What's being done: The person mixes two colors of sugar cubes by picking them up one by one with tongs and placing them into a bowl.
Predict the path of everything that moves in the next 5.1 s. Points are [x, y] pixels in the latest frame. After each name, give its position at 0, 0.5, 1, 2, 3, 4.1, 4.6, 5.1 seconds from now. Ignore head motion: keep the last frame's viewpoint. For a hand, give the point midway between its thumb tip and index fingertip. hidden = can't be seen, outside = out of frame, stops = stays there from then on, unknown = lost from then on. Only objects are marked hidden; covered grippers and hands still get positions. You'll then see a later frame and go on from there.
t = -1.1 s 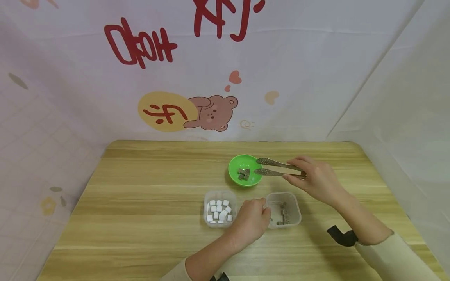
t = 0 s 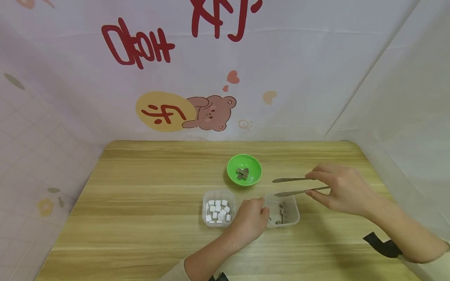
metal tongs: [301, 185] [304, 192] [297, 195] [285, 203] [297, 190] [287, 172] [301, 182] [303, 199]
brown sugar cube: hidden hidden hidden [278, 214] [272, 196] [244, 179] hidden hidden
right hand: [308, 186] [310, 192] [309, 195] [306, 202] [301, 189] [291, 173] [308, 184] [310, 201]

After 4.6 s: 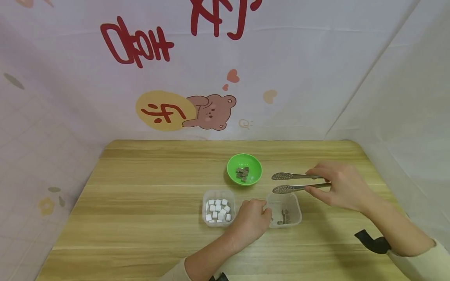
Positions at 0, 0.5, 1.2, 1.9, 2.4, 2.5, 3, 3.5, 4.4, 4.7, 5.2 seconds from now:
metal tongs: [301, 182] [303, 199] [294, 210] [294, 207] [301, 199] [302, 196] [288, 178] [279, 168] [301, 179] [304, 185] [305, 192]
brown sugar cube: hidden hidden hidden [274, 211] [278, 201] [278, 198] [263, 178] [249, 174] stops
right hand: [308, 184] [310, 200] [299, 214] [299, 209] [311, 202] [311, 199] [296, 180] [284, 170] [310, 179] [312, 186] [311, 194]

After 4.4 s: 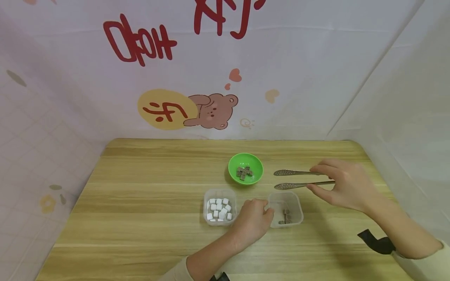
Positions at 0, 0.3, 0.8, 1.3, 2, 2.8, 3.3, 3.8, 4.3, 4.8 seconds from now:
metal tongs: [303, 179] [306, 185] [307, 192] [297, 201] [294, 202] [301, 195] [303, 193] [296, 206] stops
brown sugar cube: [286, 212] [286, 212] [286, 212] hidden hidden [281, 201] [278, 219] [278, 219] [277, 213] [277, 212]
right hand: [312, 179] [314, 186] [313, 194] [311, 204] [311, 203] [311, 199] [308, 196] [307, 209] stops

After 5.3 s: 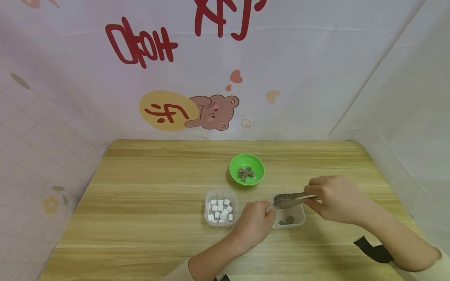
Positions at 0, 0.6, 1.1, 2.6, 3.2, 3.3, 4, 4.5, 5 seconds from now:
metal tongs: [299, 198] [294, 176] [281, 168] [299, 206] [295, 209] [295, 209] [298, 205] [303, 197] [296, 176]
brown sugar cube: [278, 202] [270, 178] [245, 178] hidden hidden hidden hidden hidden hidden
brown sugar cube: [281, 222] [281, 222] [281, 222] [281, 222] [280, 218] [280, 218] [279, 209] [281, 199] [271, 176]
right hand: [308, 202] [302, 179] [286, 171] [309, 209] [306, 213] [306, 213] [307, 208] [314, 199] [305, 179]

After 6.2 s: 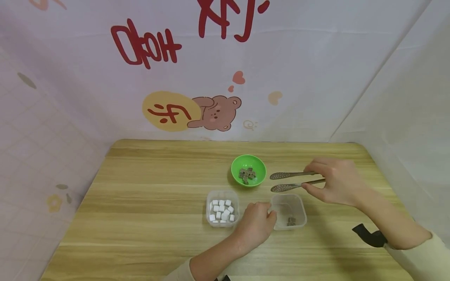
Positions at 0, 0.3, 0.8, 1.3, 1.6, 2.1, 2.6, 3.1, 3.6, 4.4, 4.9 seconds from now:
metal tongs: [299, 180] [307, 190] [304, 201] [298, 205] [299, 206] [297, 210] [301, 207] [296, 207] [300, 202] [284, 168] [287, 167]
brown sugar cube: [290, 222] [290, 222] [290, 222] [290, 222] [290, 222] [285, 219] [284, 218] [284, 214] [282, 209] [261, 171] [248, 176]
right hand: [306, 181] [316, 191] [320, 204] [314, 205] [313, 204] [314, 208] [317, 208] [313, 209] [313, 206] [291, 170] [294, 170]

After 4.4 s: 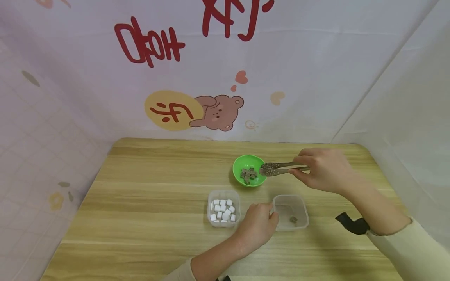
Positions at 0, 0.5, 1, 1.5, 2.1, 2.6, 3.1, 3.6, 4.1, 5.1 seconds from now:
metal tongs: [286, 168] [290, 167] [303, 182] [304, 199] [300, 208] [299, 207] [303, 203] [308, 188] [298, 171] [281, 172]
brown sugar cube: [263, 171] [250, 176] hidden hidden hidden hidden hidden hidden hidden hidden
brown sugar cube: [294, 220] [294, 220] [294, 220] [294, 220] [294, 220] [289, 212] [286, 207] [284, 191] [274, 170] [248, 175]
left hand: [276, 219] [276, 219] [275, 219] [275, 219] [275, 219] [276, 219] [276, 219] [276, 218] [274, 208] [226, 190]
right hand: [293, 170] [296, 171] [311, 183] [317, 202] [316, 210] [317, 208] [316, 207] [318, 192] [308, 175] [287, 174]

